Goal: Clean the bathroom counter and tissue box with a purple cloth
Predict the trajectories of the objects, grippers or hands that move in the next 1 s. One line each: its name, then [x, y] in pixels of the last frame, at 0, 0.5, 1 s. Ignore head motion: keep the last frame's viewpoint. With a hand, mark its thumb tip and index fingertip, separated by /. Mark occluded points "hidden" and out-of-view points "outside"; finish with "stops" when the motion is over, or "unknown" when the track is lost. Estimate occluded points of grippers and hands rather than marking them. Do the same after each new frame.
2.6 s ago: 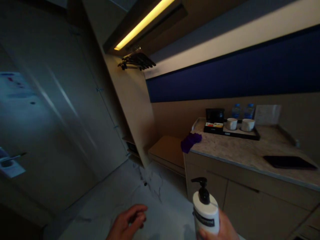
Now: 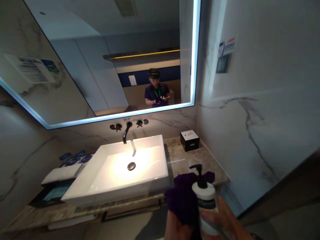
white pump bottle: [206, 201] [175, 154] hidden
purple cloth: [184, 197] [176, 162] [173, 148]
right hand: [202, 214]/[196, 203] [166, 154]/[171, 153] unknown

